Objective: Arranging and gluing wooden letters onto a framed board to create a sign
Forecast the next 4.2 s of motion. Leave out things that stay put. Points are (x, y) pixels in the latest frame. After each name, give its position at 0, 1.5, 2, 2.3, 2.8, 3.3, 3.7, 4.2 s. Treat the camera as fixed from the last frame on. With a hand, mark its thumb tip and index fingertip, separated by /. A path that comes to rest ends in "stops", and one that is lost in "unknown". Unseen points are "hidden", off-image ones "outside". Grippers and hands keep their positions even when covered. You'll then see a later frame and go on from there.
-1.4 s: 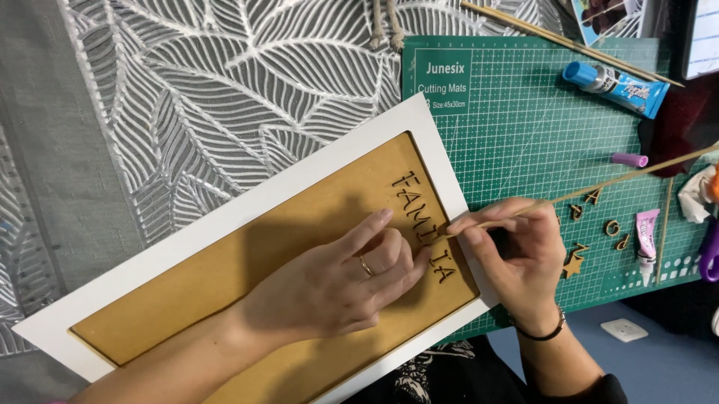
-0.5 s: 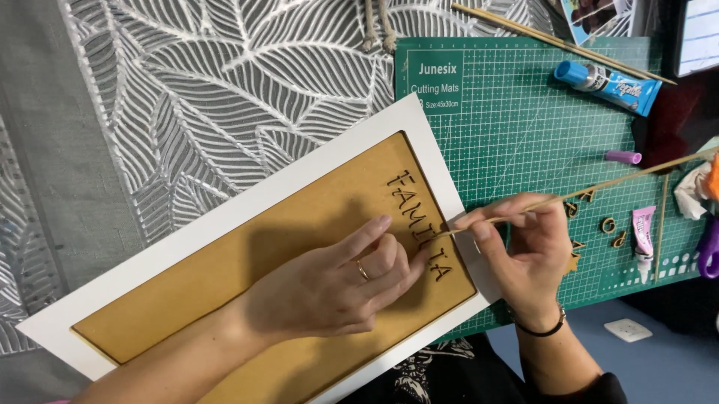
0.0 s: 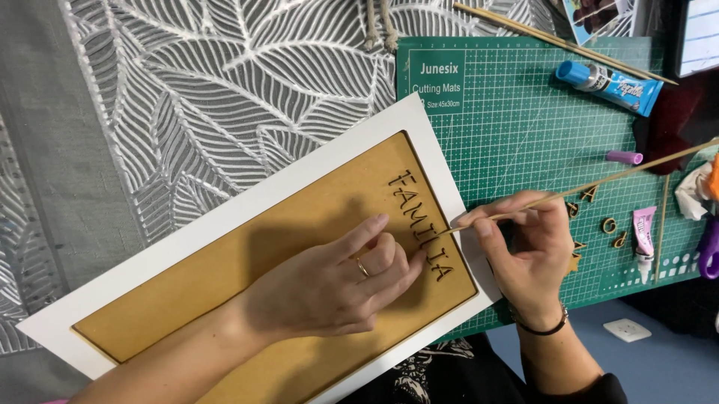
long wooden skewer: (584, 187) (590, 173) (594, 181) (623, 249) (621, 306) (614, 330) (625, 337) outside
left hand: (388, 279)/(421, 258) (385, 292)/(400, 266) (376, 298)/(388, 260) (381, 300)/(399, 264) (384, 311)/(427, 263) (378, 298)/(433, 265) (413, 331)/(438, 283) (363, 363)/(378, 349)
right hand: (481, 218)/(504, 211) (473, 216)/(498, 211) (481, 220)/(504, 212) (522, 250)/(550, 251) (507, 275)/(536, 283) (500, 286)/(522, 292) (516, 293)/(539, 300) outside

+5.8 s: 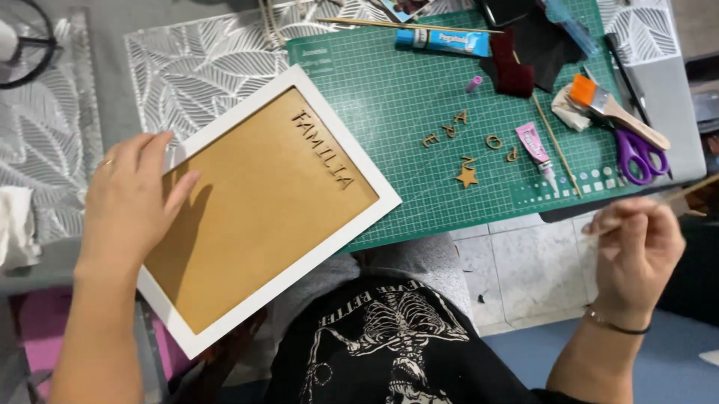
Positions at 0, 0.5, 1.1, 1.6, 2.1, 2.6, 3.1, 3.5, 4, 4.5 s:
white-framed board: (256, 204) (255, 200) (291, 207) (318, 194) stops
long wooden skewer: (663, 201) (453, 218) (459, 137) (463, 81) (639, 54) (613, 14) (607, 32) (606, 14) stops
wooden letter P: (449, 130) (449, 130) (449, 130) (449, 130) (449, 130) (449, 130) (449, 130) (449, 130) (449, 131) (348, 122)
left hand: (194, 173)/(166, 135) (194, 153)/(179, 141) (213, 211)/(202, 207) (245, 213)/(219, 188) (232, 225)/(206, 203) (198, 289)/(214, 318) (205, 307)/(194, 319) (224, 285)/(223, 306) (179, 341)/(219, 320) (180, 232)/(205, 224)
right hand: (637, 216)/(621, 211) (415, 244)/(401, 250) (410, 160)/(398, 162) (404, 114)/(389, 116) (571, 96)/(560, 103) (630, 38)/(636, 35) (625, 44)/(631, 39) (491, 125)/(505, 112) (449, 140)/(455, 128) (355, 127)/(352, 116)

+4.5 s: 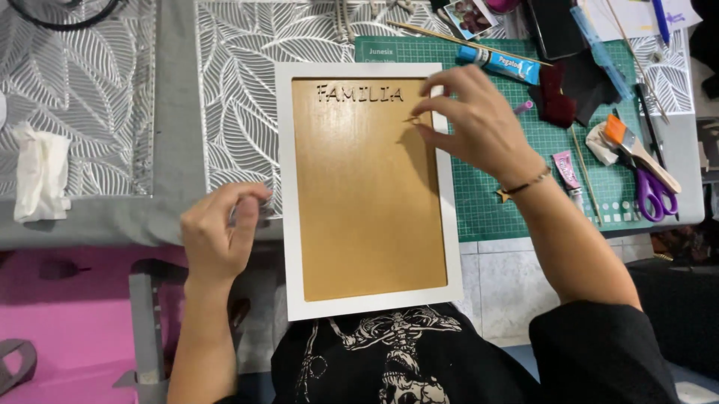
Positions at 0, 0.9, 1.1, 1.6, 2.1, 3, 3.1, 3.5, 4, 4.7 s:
white-framed board: (367, 186) (367, 186) (367, 186) (381, 186) stops
wooden letter P: (411, 119) (338, 120) (338, 120) (338, 120) (338, 120) (346, 119) stops
left hand: (251, 199)/(266, 197) (274, 154)/(251, 109) (255, 189)/(256, 147) (272, 203)/(275, 150) (334, 132)/(327, 109) (340, 128)/(346, 106) (336, 123)/(352, 109) (334, 137)/(335, 119) (334, 136)/(336, 125) (326, 133)/(330, 123)
right hand: (419, 124)/(421, 114) (477, 166)/(479, 148) (452, 223)/(470, 180) (456, 231)/(477, 183) (461, 224)/(473, 190) (461, 224)/(470, 194) (463, 223)/(468, 195) (394, 163)/(392, 139) (352, 118)/(353, 108) (404, 96)/(409, 89)

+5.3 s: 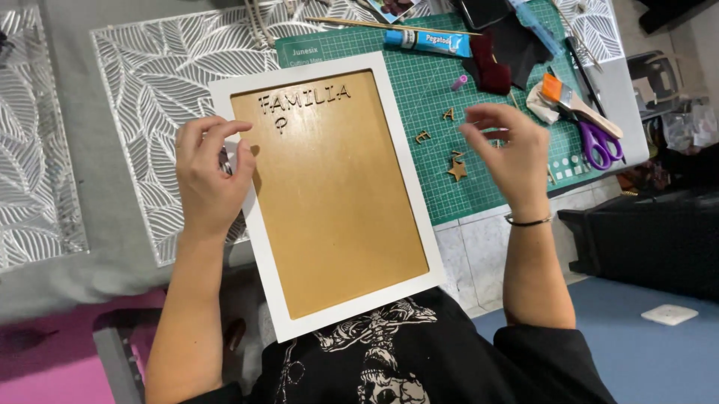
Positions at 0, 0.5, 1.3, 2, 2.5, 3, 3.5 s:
wooden letter E: (422, 137) (425, 134) (296, 126) stops
left hand: (241, 140)/(246, 129) (233, 137)/(238, 128) (224, 138)/(228, 127) (222, 138)/(227, 127) (223, 138)/(228, 127) (248, 138)/(233, 142) (237, 132)/(229, 139)
right hand: (458, 126)/(468, 107) (422, 140)/(434, 114) (296, 135)/(305, 99) (294, 135)/(294, 100) (323, 108)/(334, 85) (516, 108)/(523, 104) (500, 155)/(513, 133)

